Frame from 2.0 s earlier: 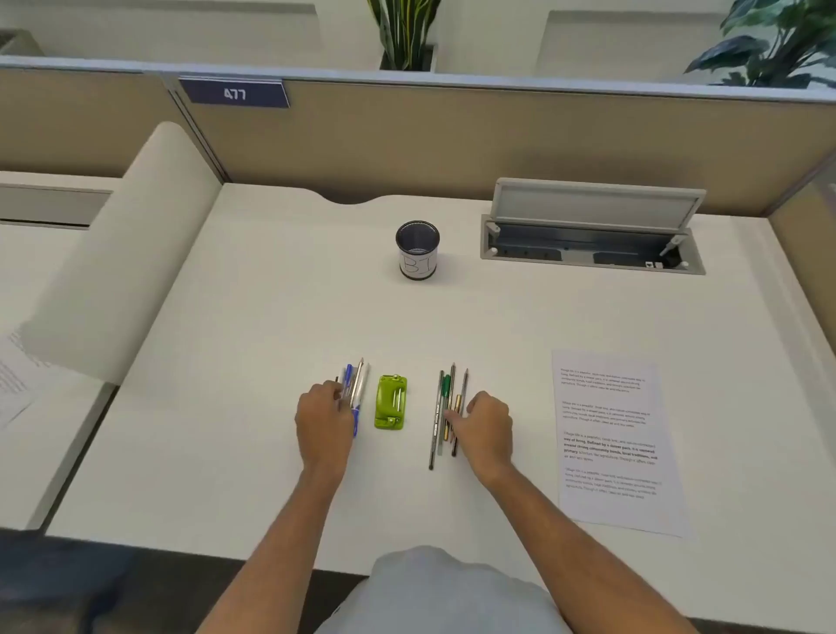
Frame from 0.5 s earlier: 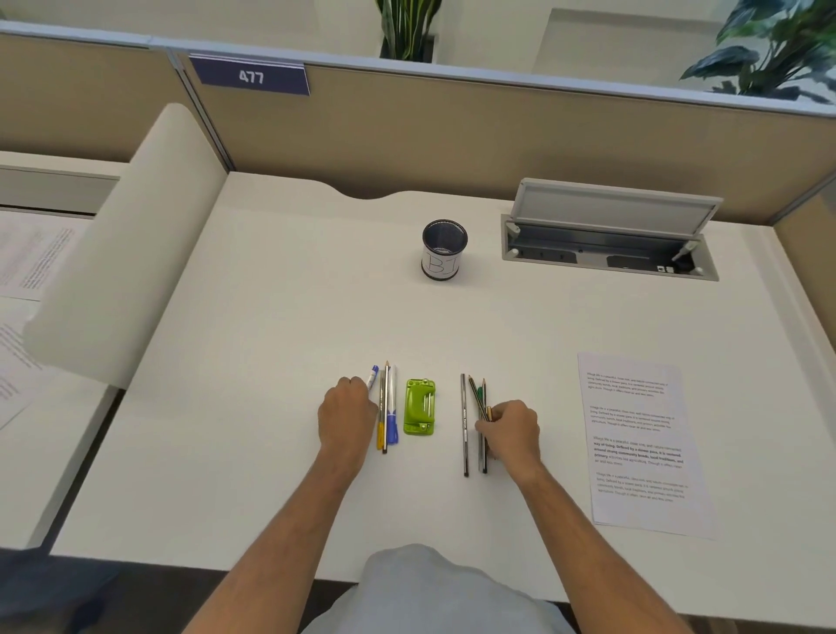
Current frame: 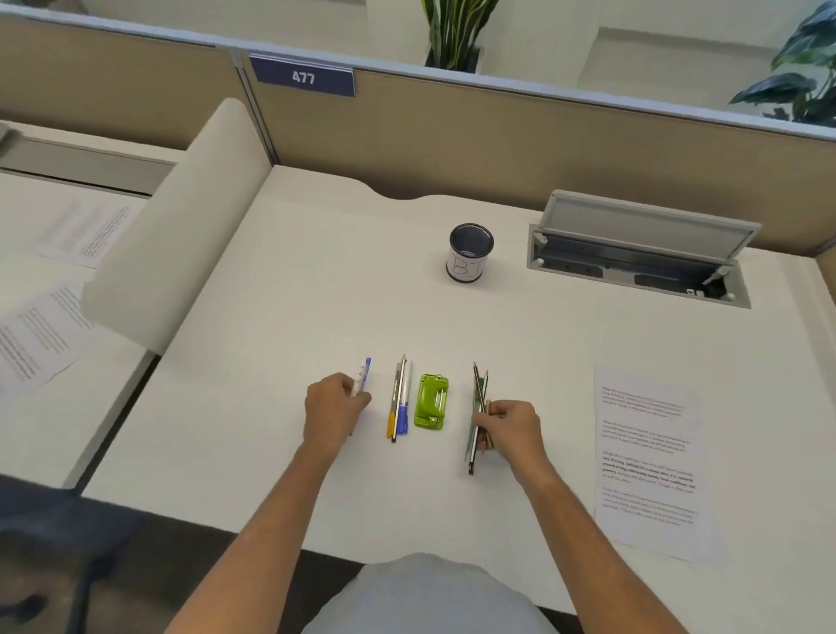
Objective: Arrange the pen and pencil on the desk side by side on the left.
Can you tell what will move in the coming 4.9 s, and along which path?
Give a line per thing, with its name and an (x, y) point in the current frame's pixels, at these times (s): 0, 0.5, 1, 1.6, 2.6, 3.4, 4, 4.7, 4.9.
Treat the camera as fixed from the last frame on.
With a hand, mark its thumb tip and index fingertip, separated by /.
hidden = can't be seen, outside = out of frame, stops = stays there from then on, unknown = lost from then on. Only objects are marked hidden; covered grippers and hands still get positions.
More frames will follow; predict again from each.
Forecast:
blue pen and red-capped pen bunch: (362, 379) (319, 394) (257, 369) (268, 346) (247, 368) (266, 364) stops
bunch of pencils with green pen: (478, 416) (366, 409) (289, 380) (277, 380) (286, 381) (275, 381) stops
yellow pen and blue-capped pen bunch: (397, 401) (397, 401) (397, 401) (397, 401) (397, 401) (397, 401) (400, 399) (406, 375) (406, 372)
sharpened silver pencil: (398, 399) (398, 399) (398, 399) (398, 399) (398, 399) (398, 399) (398, 399) (410, 367) (412, 369)
left hand: (362, 397)/(355, 402) (316, 390)/(315, 395) (252, 360)/(251, 362) (253, 360)/(252, 354) (246, 356)/(233, 354) (259, 354)/(252, 350) (407, 398)/(383, 394) (396, 410)/(394, 411) (390, 395)/(392, 397)
right hand: (481, 426)/(486, 434) (366, 413)/(369, 415) (286, 386)/(287, 386) (277, 379)/(285, 381) (280, 390)/(287, 404) (335, 379)/(332, 385) (469, 426)/(477, 432) (474, 436)/(484, 438) (474, 433)/(483, 441)

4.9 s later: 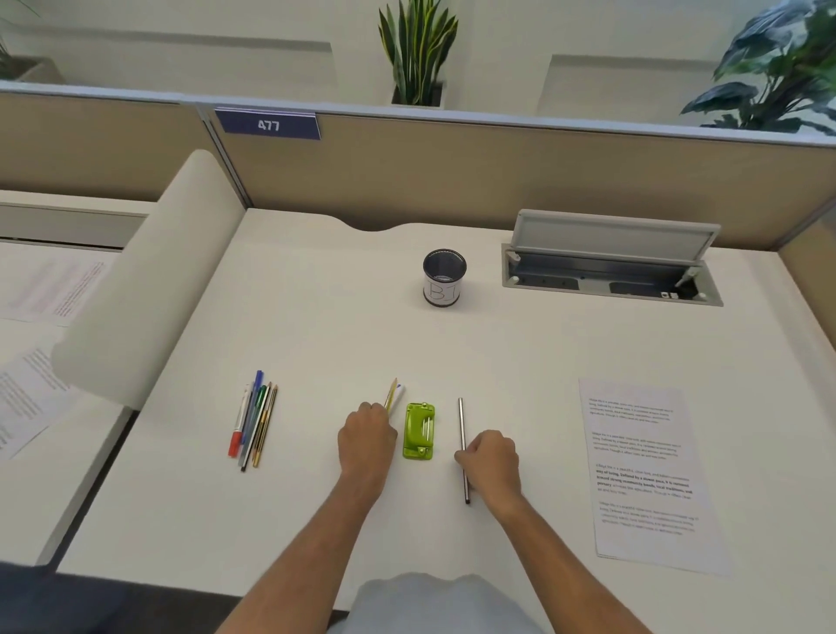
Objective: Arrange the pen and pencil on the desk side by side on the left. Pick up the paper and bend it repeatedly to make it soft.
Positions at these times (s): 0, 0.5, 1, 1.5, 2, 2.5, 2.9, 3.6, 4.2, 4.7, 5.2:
yellow pen and blue-capped pen bunch: (391, 403) (391, 399) (362, 410) (229, 407) (232, 403) (236, 420) (230, 421) (233, 420) (234, 406) stops
silver striped pencil: (464, 450) (462, 446) (419, 430) (295, 430) (278, 427) stops
sharpened silver pencil: (397, 399) (396, 397) (382, 419) (382, 419) (382, 419) (385, 385) (387, 390) (288, 424) stops
left hand: (376, 428)/(379, 430) (380, 419)/(376, 432) (363, 417)/(361, 423) (228, 412)/(224, 413) (228, 417)/(216, 416) (225, 410)/(214, 415) (210, 406)/(208, 418) (217, 407)/(208, 418) (219, 409)/(209, 421) (348, 422)/(340, 427) (414, 426)/(408, 425)
right hand: (464, 459)/(474, 466) (465, 458)/(466, 462) (425, 440)/(425, 443) (299, 438)/(301, 441) (275, 432)/(280, 435) (362, 414)/(369, 413) (379, 412)/(385, 407) (285, 411)/(285, 419) (302, 413)/(303, 436) (402, 455)/(395, 463) (460, 476)/(458, 482)

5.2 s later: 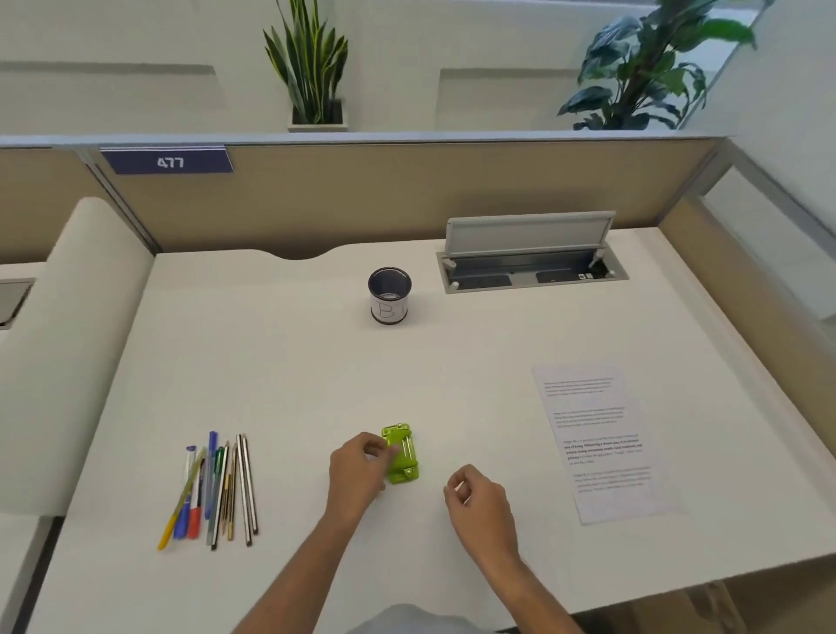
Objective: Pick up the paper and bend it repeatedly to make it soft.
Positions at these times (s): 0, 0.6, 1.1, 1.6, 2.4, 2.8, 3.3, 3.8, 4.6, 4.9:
printed paper sheets: (598, 441) (598, 441) (590, 440) (584, 443) (586, 445) (608, 426) (644, 388) (623, 413) (629, 410) (640, 405)
green hole punch: (401, 452) (462, 443) (504, 435) stops
left hand: (394, 451)/(388, 450) (442, 438)/(440, 442) (493, 435)/(486, 415) (561, 434)/(543, 409) (562, 435)/(548, 411) (602, 407)/(573, 392) (626, 384)/(628, 374) (612, 409)/(625, 397) (610, 381)/(618, 386) (609, 381)/(605, 379)
right hand: (450, 488)/(449, 494) (542, 479)/(543, 484) (642, 435)/(649, 433) (618, 431)/(645, 423) (619, 442)/(639, 427) (661, 433)/(664, 418) (672, 399)/(687, 386) (655, 423)/(659, 412) (727, 400)/(800, 336) (722, 411)/(724, 402)

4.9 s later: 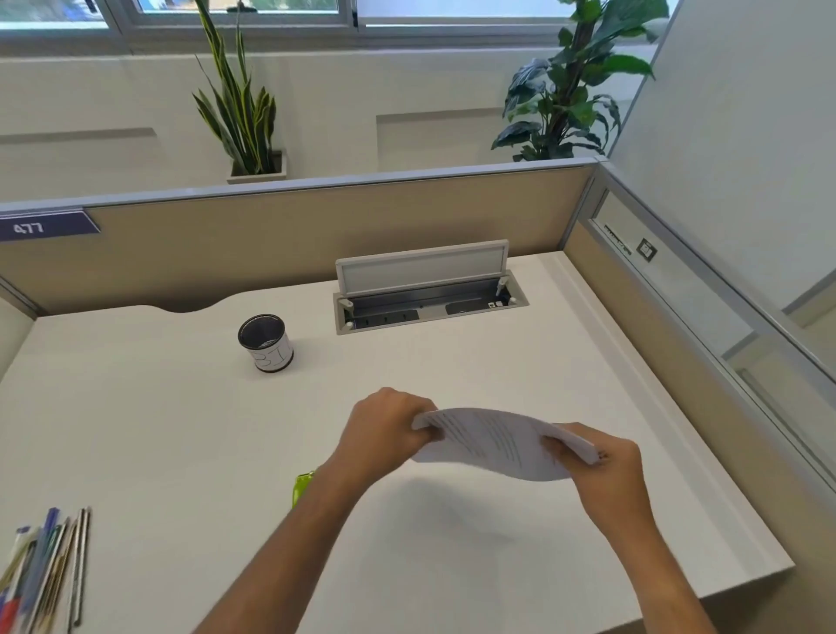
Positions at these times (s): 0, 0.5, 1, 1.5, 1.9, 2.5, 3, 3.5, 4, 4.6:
printed paper sheets: (496, 442) (494, 420) (493, 446) (490, 458) (487, 421) (478, 416) (480, 434) (486, 451) (494, 436) (491, 433)
left hand: (437, 422)/(438, 420) (412, 418)/(409, 413) (427, 445)/(420, 446) (428, 461)/(420, 467) (436, 407)/(440, 411) (441, 414)/(442, 396) (442, 439)/(428, 465) (443, 448)/(438, 454) (441, 436)/(446, 434) (414, 430)/(416, 414)
right hand: (551, 445)/(541, 437) (545, 452)/(559, 437) (529, 484)/(541, 470) (524, 495)/(533, 488) (561, 460)/(571, 417) (521, 432)/(516, 429) (500, 457)/(490, 460) (503, 467)/(495, 469) (536, 434)/(543, 382) (557, 442)/(559, 430)

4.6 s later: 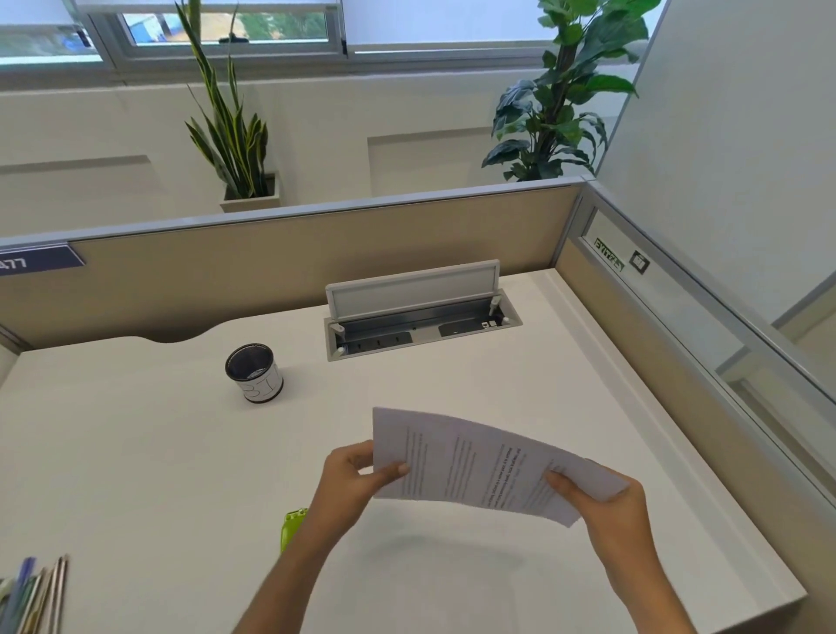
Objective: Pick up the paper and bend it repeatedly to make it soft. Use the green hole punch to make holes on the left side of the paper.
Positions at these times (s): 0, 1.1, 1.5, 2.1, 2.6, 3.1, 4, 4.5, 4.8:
printed paper sheets: (483, 468) (473, 509) (483, 495) (479, 473) (449, 513) (363, 531) (365, 539) (357, 534) (355, 537)
green hole punch: (293, 528) (293, 528) (293, 528) (293, 528) (293, 528) (293, 528) (292, 545) stops
left hand: (404, 465)/(406, 449) (410, 480)/(430, 470) (428, 441)/(407, 386) (417, 484)/(423, 479) (395, 502)/(398, 513) (306, 509)/(306, 513) (287, 543)/(279, 541) (287, 543)/(280, 543) (287, 543)/(276, 549)
right hand: (552, 476)/(554, 464) (538, 502)/(538, 462) (526, 483)/(518, 479) (512, 500)/(511, 528) (491, 520)/(492, 510) (412, 515)/(406, 501) (401, 511)/(391, 499) (392, 505)/(385, 493) (389, 511)/(381, 500)

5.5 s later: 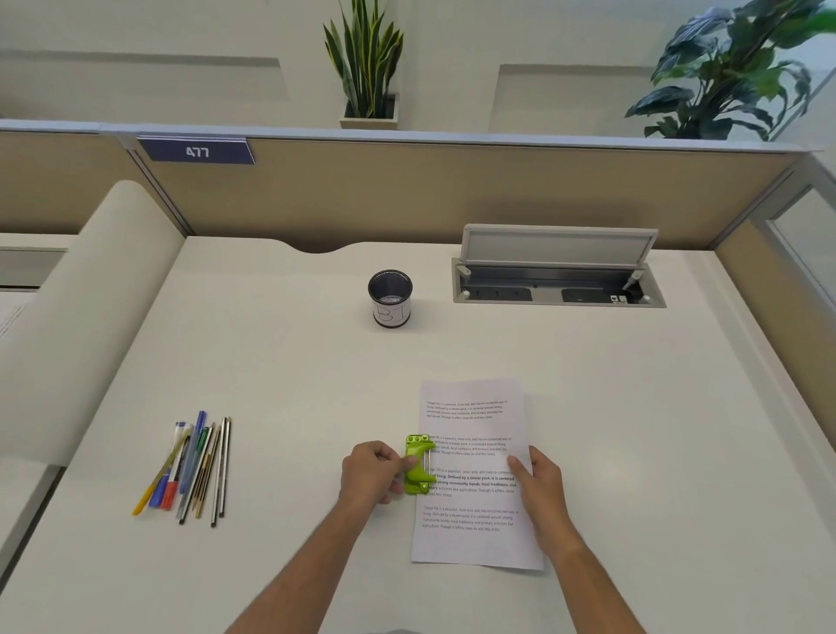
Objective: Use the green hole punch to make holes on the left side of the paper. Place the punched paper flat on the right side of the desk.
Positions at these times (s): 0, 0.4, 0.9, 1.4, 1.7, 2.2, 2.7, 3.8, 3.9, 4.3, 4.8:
printed paper sheets: (474, 473) (474, 473) (474, 472) (473, 472) (474, 473) (475, 470) (477, 472) (591, 426) (604, 432) (570, 451) (580, 469)
green hole punch: (419, 464) (419, 464) (418, 463) (418, 463) (418, 464) (419, 463) (420, 464) (450, 467) stops
left hand: (417, 461)/(396, 468) (416, 463)/(395, 467) (415, 464)/(395, 467) (412, 464)/(393, 467) (413, 462)/(393, 467) (420, 460)/(402, 471) (421, 454)/(402, 473) (527, 416)/(525, 404) (537, 421)/(539, 415) (531, 450)/(526, 442) (526, 456)/(521, 455)
right hand: (511, 461)/(504, 449) (511, 461)/(504, 449) (510, 460)/(504, 447) (509, 460)/(503, 448) (510, 462)/(503, 449) (513, 458)/(506, 446) (515, 460)/(509, 448) (622, 459)/(629, 439) (633, 460)/(644, 448) (590, 480)/(607, 496) (629, 501)/(642, 473)

